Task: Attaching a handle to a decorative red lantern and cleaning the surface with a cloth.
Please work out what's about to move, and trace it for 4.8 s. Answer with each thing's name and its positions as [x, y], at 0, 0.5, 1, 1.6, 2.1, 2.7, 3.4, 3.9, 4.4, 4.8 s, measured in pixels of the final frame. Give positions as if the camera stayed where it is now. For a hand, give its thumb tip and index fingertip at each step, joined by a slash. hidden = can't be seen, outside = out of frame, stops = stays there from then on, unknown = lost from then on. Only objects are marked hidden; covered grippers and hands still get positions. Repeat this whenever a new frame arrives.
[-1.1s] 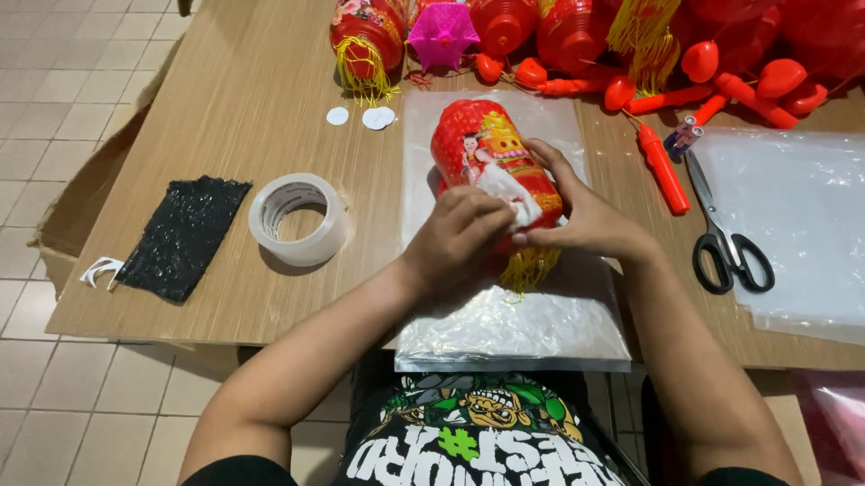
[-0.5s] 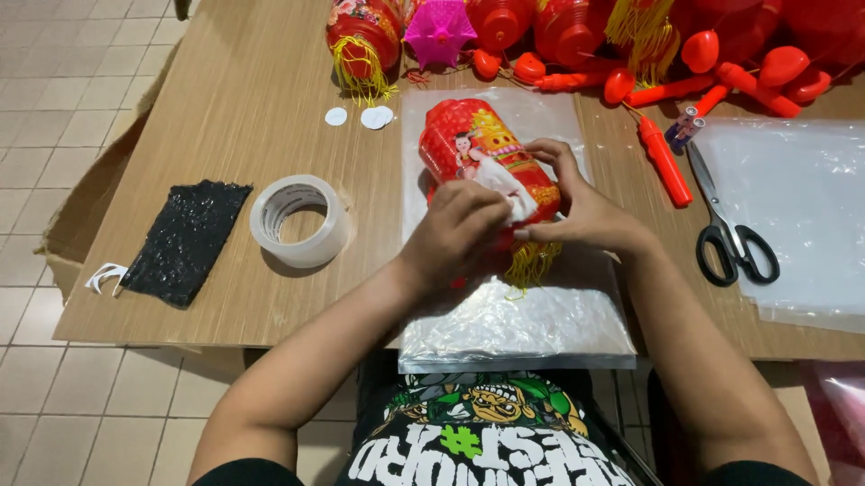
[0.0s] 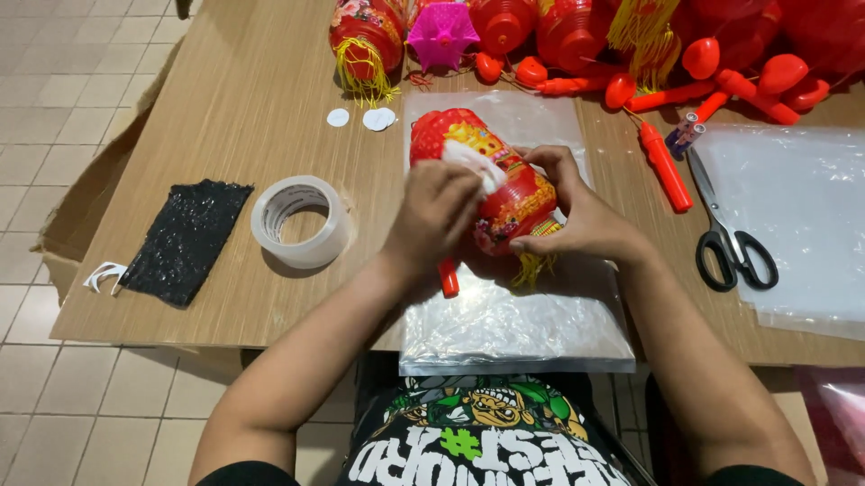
red decorated lantern with yellow tassel and handle: [484, 180] [485, 189] [475, 191] [476, 193] [477, 190] [486, 178] [483, 199] [489, 176] [476, 187] [477, 196]
small white cloth: [473, 163] [427, 137] [413, 130] [417, 129] [445, 140] [505, 183] [442, 136] [503, 191] [476, 175] [422, 133]
left hand: [476, 198]/[477, 184] [444, 164]/[442, 157] [427, 147]/[424, 142] [427, 144]/[426, 143] [455, 156]/[451, 154] [507, 207]/[508, 197] [451, 153]/[447, 151] [506, 221]/[505, 210] [486, 201]/[483, 192] [428, 140]/[425, 140]
right hand: [515, 253]/[528, 164] [514, 266]/[515, 167] [497, 277]/[508, 181] [494, 281]/[510, 189] [494, 275]/[513, 188] [510, 270]/[516, 167] [510, 286]/[512, 193] [514, 260]/[530, 163] [503, 278]/[515, 176] [502, 286]/[502, 188]

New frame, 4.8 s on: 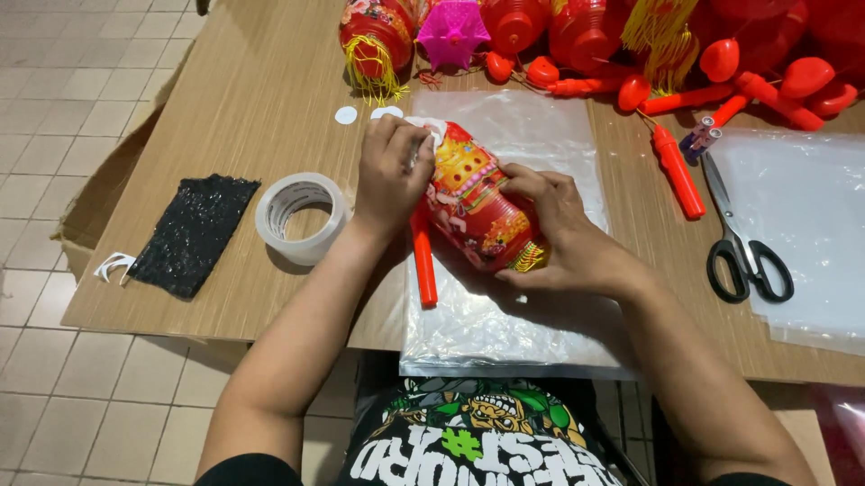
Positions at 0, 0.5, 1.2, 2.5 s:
red decorated lantern with yellow tassel and handle: [478, 197] [484, 180] [469, 190] [472, 194]
small white cloth: [424, 132] [507, 199] [468, 161] [460, 158]
left hand: [431, 140]/[428, 139] [514, 229]/[514, 216] [476, 183]/[473, 175] [466, 176]/[465, 173]
right hand: [501, 289]/[503, 190] [516, 268]/[523, 165] [504, 276]/[511, 180] [500, 283]/[502, 184]

